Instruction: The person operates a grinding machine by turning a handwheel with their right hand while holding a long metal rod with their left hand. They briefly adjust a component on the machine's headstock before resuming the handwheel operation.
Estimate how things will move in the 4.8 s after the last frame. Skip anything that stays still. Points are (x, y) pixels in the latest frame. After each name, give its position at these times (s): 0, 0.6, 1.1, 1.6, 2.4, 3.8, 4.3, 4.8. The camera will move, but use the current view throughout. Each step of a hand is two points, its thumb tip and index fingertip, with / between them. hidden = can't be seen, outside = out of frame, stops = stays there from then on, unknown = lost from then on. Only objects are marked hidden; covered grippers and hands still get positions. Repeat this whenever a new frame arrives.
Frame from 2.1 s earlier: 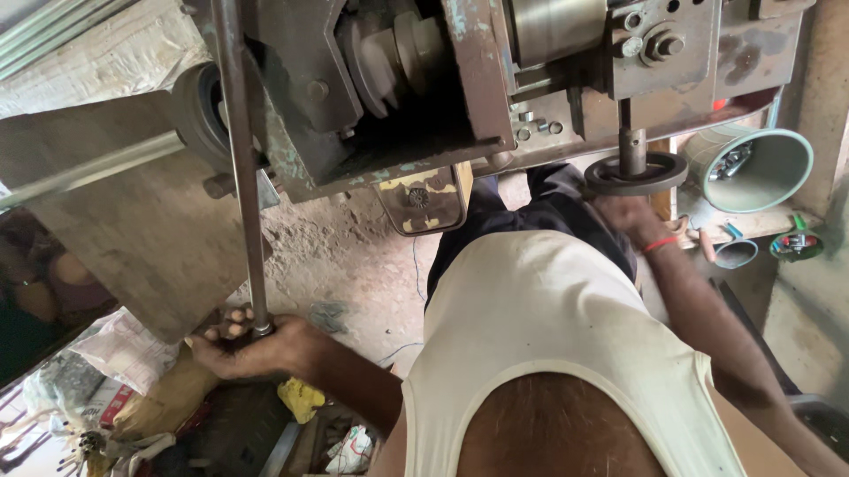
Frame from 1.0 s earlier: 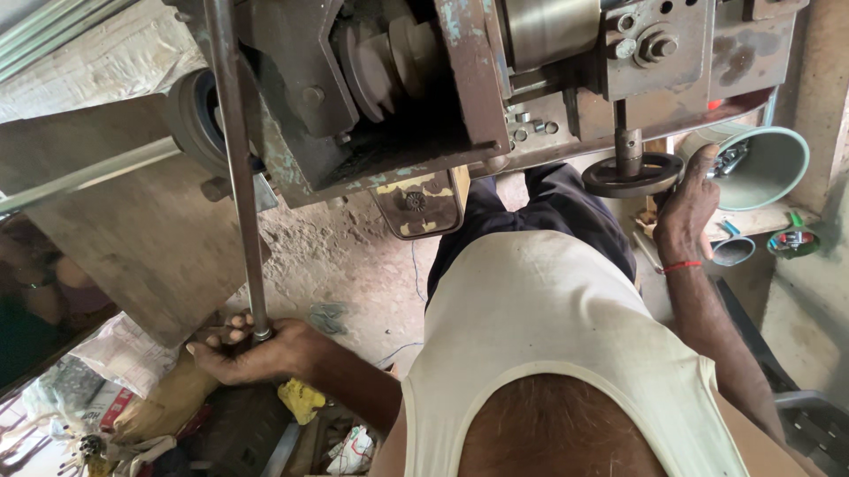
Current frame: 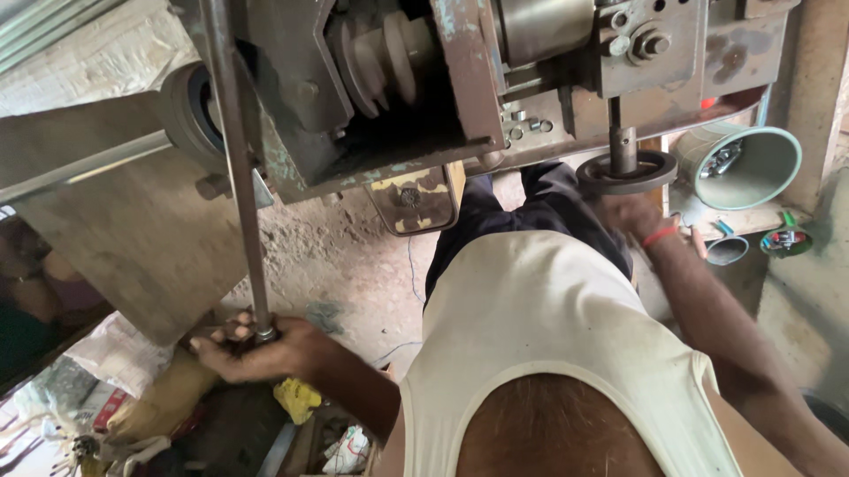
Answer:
left hand: (208, 349)/(203, 342) (187, 357)/(202, 343) (189, 354)/(207, 343) (189, 357)/(208, 341) (190, 351)/(208, 340) (200, 357)/(217, 344) (182, 375)/(185, 349) (195, 363)/(185, 349)
right hand: (598, 199)/(600, 194) (631, 186)/(624, 179) (703, 157)/(654, 174) (709, 149)/(665, 187) (615, 220)/(601, 217) (728, 157)/(675, 165) (677, 160)/(644, 197) (640, 196)/(635, 196)

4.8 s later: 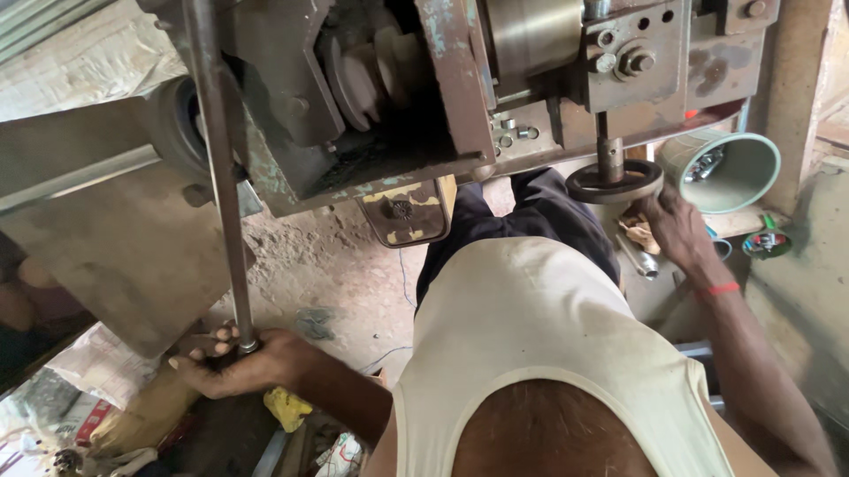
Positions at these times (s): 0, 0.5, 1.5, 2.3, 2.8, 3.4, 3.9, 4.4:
left hand: (192, 373)/(181, 359) (188, 369)/(205, 356) (191, 372)/(197, 357) (191, 371)/(197, 356) (195, 369)/(210, 356) (183, 369)/(199, 357) (188, 368)/(198, 356) (188, 370)/(206, 356)
right hand: (634, 200)/(628, 199) (606, 202)/(599, 196) (704, 164)/(653, 194) (637, 189)/(628, 196) (607, 199)/(600, 187) (595, 208)/(590, 203) (697, 165)/(647, 185) (664, 173)/(635, 200)

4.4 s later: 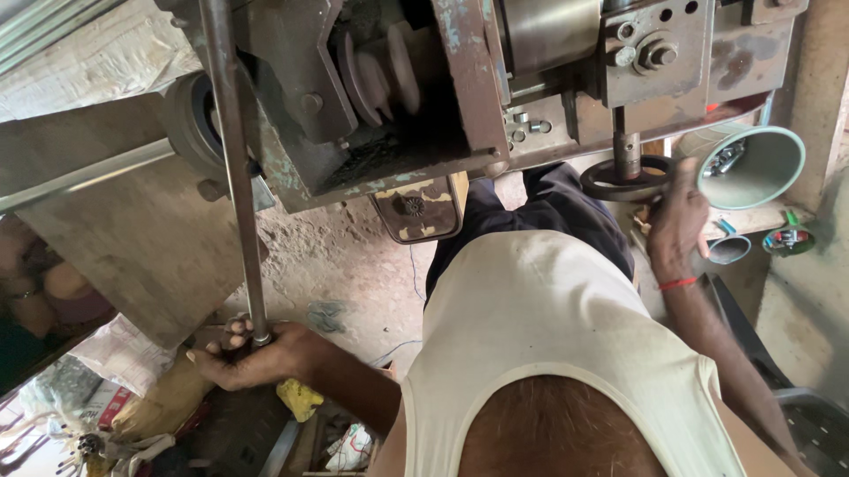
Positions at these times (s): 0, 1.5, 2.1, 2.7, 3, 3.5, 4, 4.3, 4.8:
right hand: (676, 167)/(646, 194) (609, 201)/(602, 217) (716, 154)/(659, 181) (588, 197)/(590, 201) (624, 213)/(613, 215) (593, 205)/(592, 201) (626, 191)/(612, 200) (717, 157)/(662, 172) (689, 161)/(658, 196)

